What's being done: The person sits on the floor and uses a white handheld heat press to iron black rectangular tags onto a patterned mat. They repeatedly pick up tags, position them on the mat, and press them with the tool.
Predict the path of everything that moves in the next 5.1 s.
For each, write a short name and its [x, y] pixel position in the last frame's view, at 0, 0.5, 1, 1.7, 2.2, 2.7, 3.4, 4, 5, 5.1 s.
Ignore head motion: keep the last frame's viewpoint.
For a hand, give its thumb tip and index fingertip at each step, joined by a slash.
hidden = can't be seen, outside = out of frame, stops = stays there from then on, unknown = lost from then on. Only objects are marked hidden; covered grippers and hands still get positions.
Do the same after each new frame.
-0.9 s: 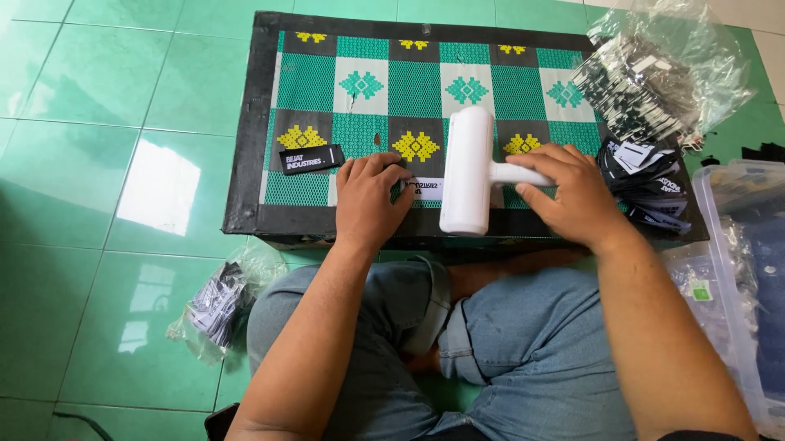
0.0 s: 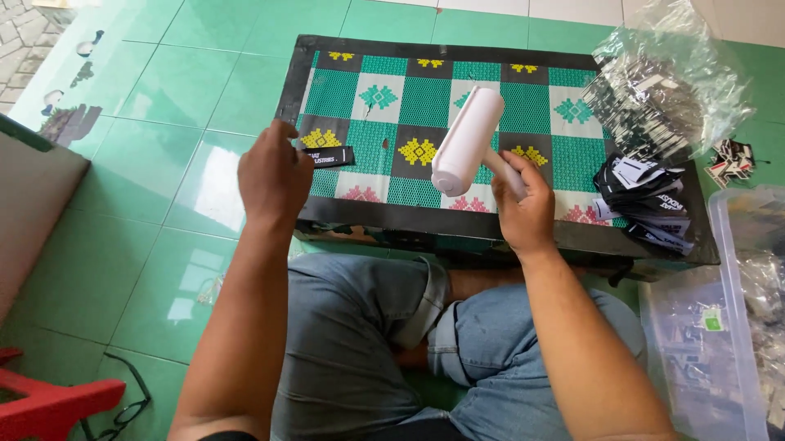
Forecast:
white handheld roller press: [470, 141] [472, 140] [467, 141] [466, 141] [465, 143] [461, 142] [461, 143] [429, 159] [468, 137] [470, 137]
black rectangular tag with white lettering: hidden hidden [321, 158] [301, 126] [310, 154] [312, 159] [319, 161] stops
black rectangular tag with white lettering: hidden hidden hidden hidden hidden hidden hidden [568, 112] [411, 179] [420, 179]
left hand: [295, 154]/[293, 136] [323, 138]/[322, 124] [296, 161]/[287, 147] [277, 137]/[275, 137] [326, 158]/[329, 158] [317, 173]/[289, 149] [612, 173]/[660, 145] [553, 114]/[551, 111] [412, 188]/[410, 180] [419, 190]/[417, 177]

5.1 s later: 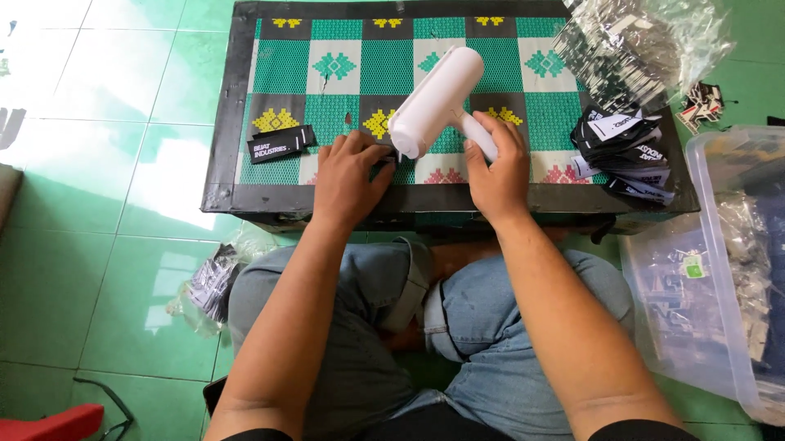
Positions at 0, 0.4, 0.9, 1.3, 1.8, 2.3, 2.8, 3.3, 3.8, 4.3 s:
white handheld roller press: [437, 103] [423, 108] [384, 148] [418, 144] [380, 147] [401, 146] [378, 150] [417, 147] [475, 83] [390, 138]
black rectangular tag with white lettering: [389, 154] [375, 151] [378, 152] [381, 152] [377, 152] [374, 151] [378, 152] [382, 153] [386, 155] [363, 149]
left hand: [389, 167]/[385, 153] [359, 166]/[363, 160] [357, 168]/[362, 160] [354, 171]/[362, 160] [353, 169]/[361, 161] [351, 170]/[362, 162] [350, 168]/[361, 165] [351, 168]/[362, 163] [354, 171]/[368, 160] [349, 168]/[363, 154]
right hand: [470, 142]/[475, 113] [461, 145]/[460, 117] [432, 156]/[419, 135] [467, 148]/[454, 130] [429, 155]/[416, 132] [449, 148]/[436, 128] [427, 160]/[415, 137] [468, 156]/[455, 133] [502, 121]/[489, 118] [442, 155]/[430, 130]

